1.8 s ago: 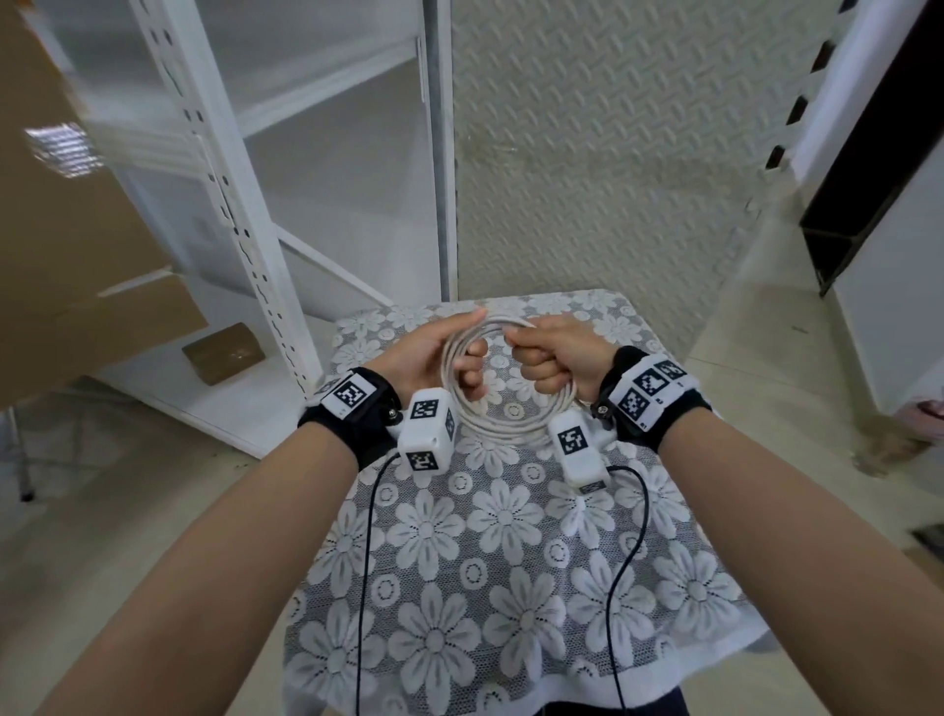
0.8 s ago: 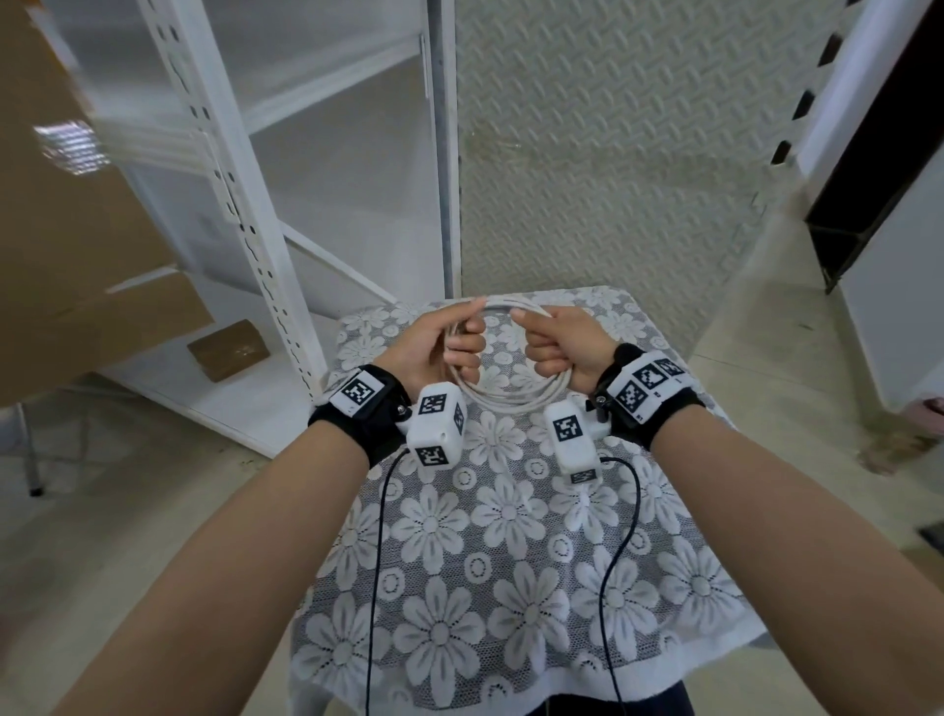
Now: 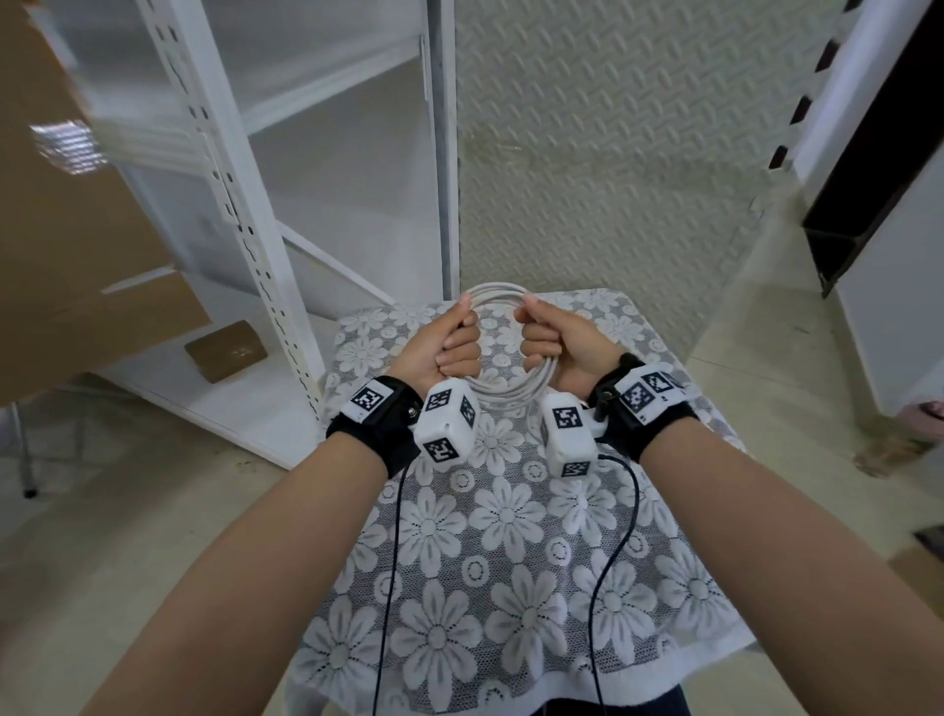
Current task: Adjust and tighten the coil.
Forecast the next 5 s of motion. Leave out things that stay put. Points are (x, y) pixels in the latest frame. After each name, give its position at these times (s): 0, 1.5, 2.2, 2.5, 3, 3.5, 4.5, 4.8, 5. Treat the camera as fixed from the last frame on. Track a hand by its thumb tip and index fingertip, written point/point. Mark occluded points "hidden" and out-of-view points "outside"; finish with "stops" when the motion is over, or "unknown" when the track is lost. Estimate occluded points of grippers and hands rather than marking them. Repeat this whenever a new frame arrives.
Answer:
coiled white cable: (500, 343) (504, 340) (501, 345) (501, 376) (503, 392) (489, 344) (481, 393) (475, 409) (475, 401)
left hand: (470, 295)/(468, 324) (466, 289)/(467, 327) (475, 309)/(453, 325) (493, 321)/(475, 343) (499, 306)/(481, 345) (455, 278)/(430, 316) (492, 328)/(482, 356) (501, 333)/(475, 369) (498, 326)/(465, 355)
right hand: (524, 295)/(519, 317) (530, 275)/(528, 311) (520, 299)/(525, 321) (499, 313)/(510, 333) (480, 337)/(504, 348) (502, 339)/(508, 347) (490, 353)/(486, 360) (473, 365)/(472, 376) (475, 356)/(472, 361)

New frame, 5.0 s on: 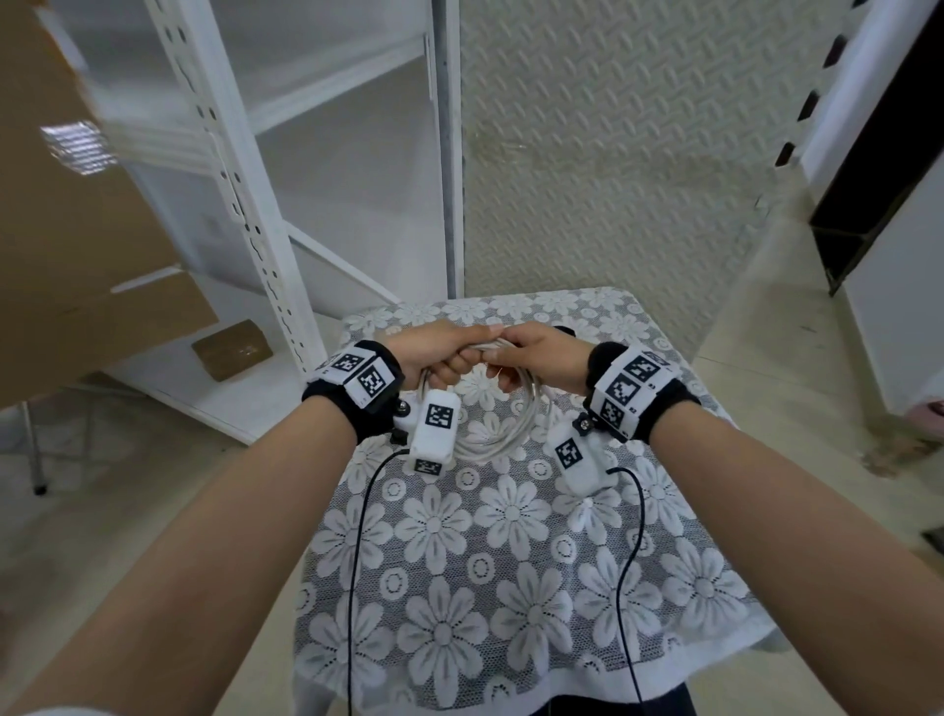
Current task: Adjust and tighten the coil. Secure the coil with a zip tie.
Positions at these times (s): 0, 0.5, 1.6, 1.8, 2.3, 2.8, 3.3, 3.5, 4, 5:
coiled white cable: (481, 399) (482, 397) (484, 392) (484, 395) (482, 398) (490, 405) (491, 397) (494, 389) (522, 418) (515, 389)
left hand: (503, 324)/(471, 353) (496, 321)/(482, 356) (485, 318)/(470, 351) (487, 320)/(472, 354) (488, 323)/(471, 358) (507, 329)/(487, 365) (487, 325)/(489, 358) (479, 334)/(493, 354) (525, 347)/(516, 382) (515, 345)/(505, 354)
right hand: (481, 354)/(478, 359) (486, 345)/(479, 355) (543, 343)/(546, 353) (544, 348)/(541, 342) (533, 357)/(522, 344) (511, 335)/(498, 331) (504, 341)/(487, 330) (510, 334)/(499, 334) (525, 357)/(510, 357) (553, 339)/(550, 332)

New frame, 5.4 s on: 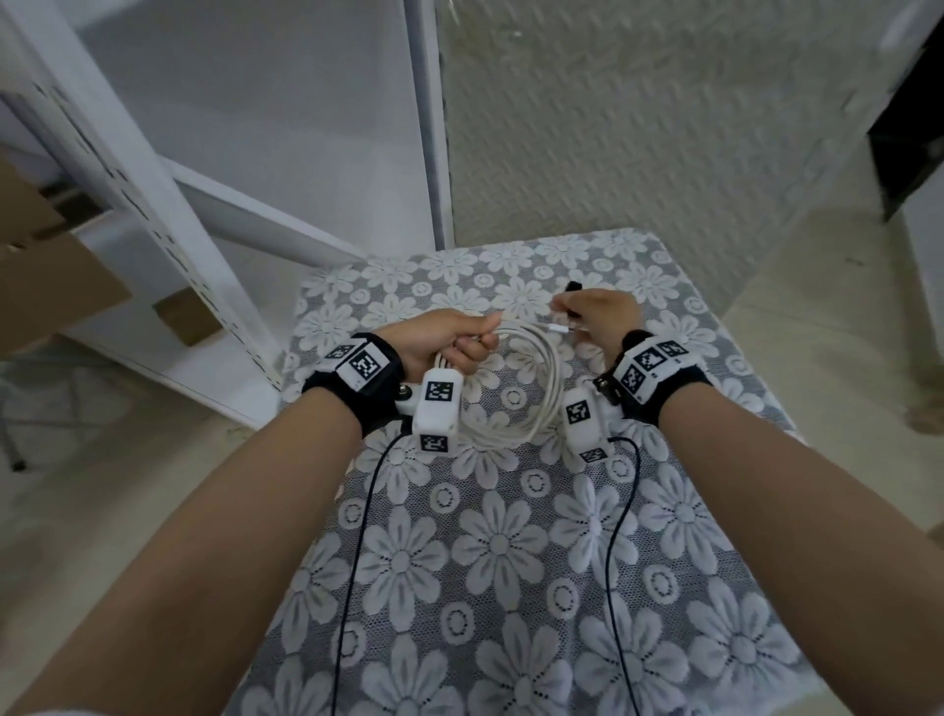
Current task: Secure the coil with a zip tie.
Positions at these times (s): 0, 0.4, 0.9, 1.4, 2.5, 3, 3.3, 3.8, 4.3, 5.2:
coiled white cable: (500, 384) (488, 428) (491, 482) (469, 466) (490, 472) (479, 469) (478, 472) (489, 479) (488, 467) (481, 455)
black cable tie strap: (572, 297) (570, 344) (553, 387) (526, 407) (525, 371) (524, 411) (500, 381) (499, 412) (490, 393) (482, 408)
left hand: (497, 318)/(484, 338) (494, 348)/(478, 375) (504, 391)/(506, 421) (470, 370)/(466, 406) (512, 375)/(486, 410) (498, 374)/(473, 409) (498, 381)/(474, 419) (503, 382)/(481, 422) (488, 351)/(472, 415) (474, 363)/(450, 404)
right hand: (559, 299)/(554, 303) (579, 312)/(562, 294) (574, 400)/(522, 331) (507, 387)/(499, 381) (490, 390)/(503, 357) (520, 346)/(513, 358) (528, 299)/(520, 313) (518, 335)/(512, 358) (516, 318)/(510, 343) (492, 390)/(483, 366)

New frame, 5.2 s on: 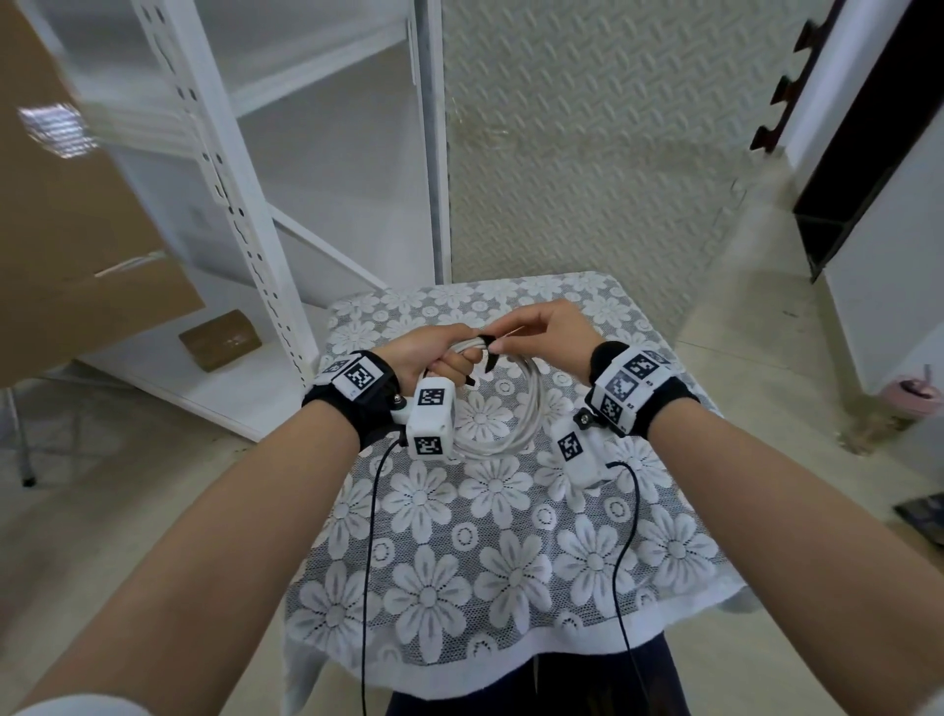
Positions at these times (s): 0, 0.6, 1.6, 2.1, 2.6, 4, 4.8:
black cable tie strap: (488, 353) (488, 344) (483, 328) (490, 333) (496, 335) (499, 342) (496, 335)
left hand: (480, 335)/(466, 355) (478, 333)/(465, 348) (478, 329)/(468, 334) (484, 341)/(475, 350) (493, 348)/(482, 356) (486, 335)/(472, 350) (500, 314)/(473, 353)
right hand: (494, 347)/(487, 334) (482, 354)/(477, 327) (475, 362)/(473, 351) (492, 327)/(489, 331) (493, 333)/(490, 324) (498, 324)/(498, 322) (495, 334)/(492, 325)

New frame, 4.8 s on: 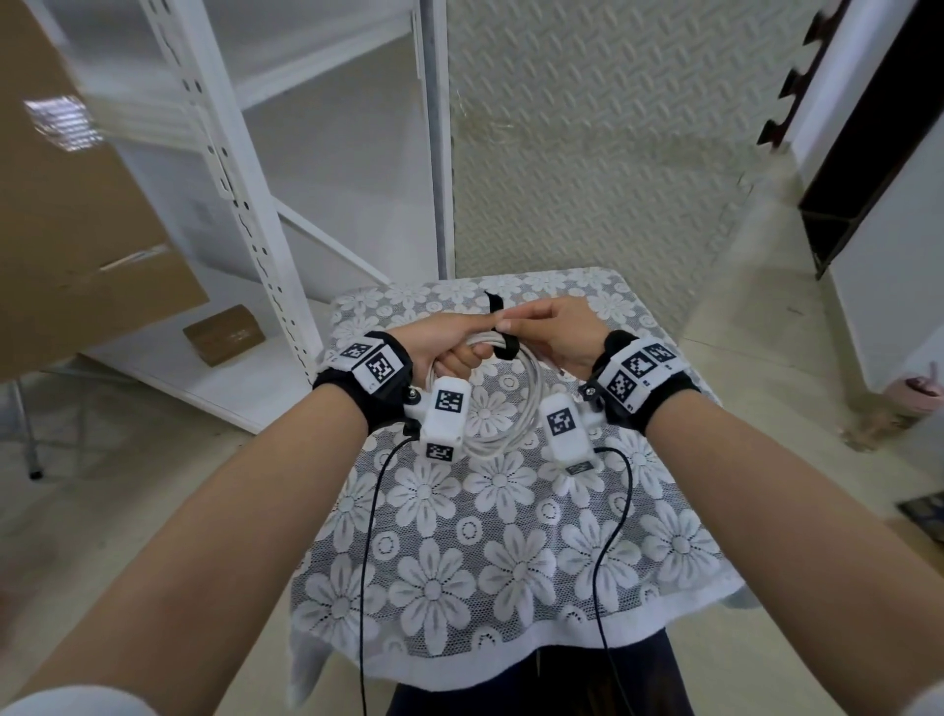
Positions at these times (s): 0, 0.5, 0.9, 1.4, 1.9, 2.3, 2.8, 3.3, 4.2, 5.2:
coiled white cable: (485, 394) (489, 397) (486, 397) (485, 404) (494, 385) (499, 383) (498, 376) (501, 375) (494, 383) (498, 390)
left hand: (505, 308)/(479, 347) (516, 320)/(479, 345) (510, 321)/(477, 348) (507, 340)/(476, 355) (490, 324)/(475, 337) (488, 319)/(475, 331) (479, 322)/(475, 327) (491, 306)/(475, 328) (504, 313)/(477, 331) (512, 319)/(480, 338)
right hand: (500, 328)/(497, 320) (507, 327)/(511, 318) (503, 327)/(515, 316) (488, 323)/(502, 319) (489, 307)/(493, 321) (487, 310)/(497, 320) (484, 321)/(488, 308) (489, 325)/(490, 311) (515, 278)/(503, 319) (517, 300)/(491, 333)

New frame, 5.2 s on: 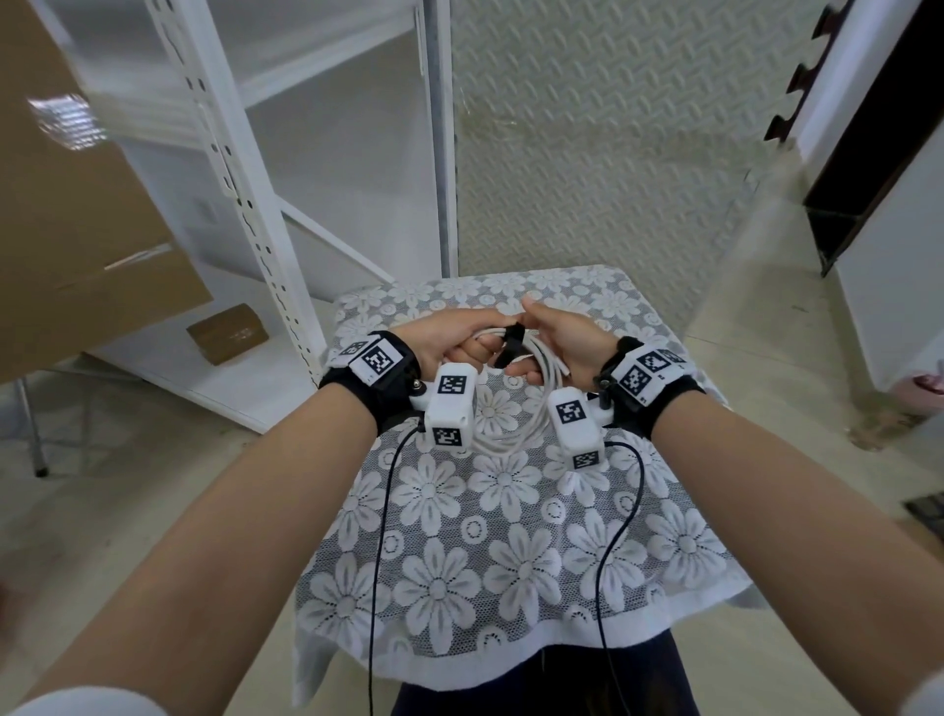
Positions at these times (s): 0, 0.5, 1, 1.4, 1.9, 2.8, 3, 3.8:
coiled white cable: (503, 388) (503, 398) (501, 405) (496, 414) (496, 415) (499, 402) (497, 399) (510, 405)
black cable tie strap: (512, 341) (516, 342) (522, 351) (517, 361) (514, 359) (514, 349) (511, 344) (514, 359)
left hand: (517, 317)/(485, 337) (517, 324)/(488, 345) (524, 334)/(493, 352) (520, 348)/(492, 360) (515, 346)/(488, 361) (512, 334)/(490, 355) (509, 327)/(495, 357) (498, 365)/(503, 369)
right hand: (522, 298)/(496, 331) (511, 327)/(495, 344) (521, 362)/(497, 359) (517, 353)/(516, 339) (513, 345)/(519, 330) (512, 343)/(515, 328) (510, 346)/(506, 345) (526, 364)/(524, 363)

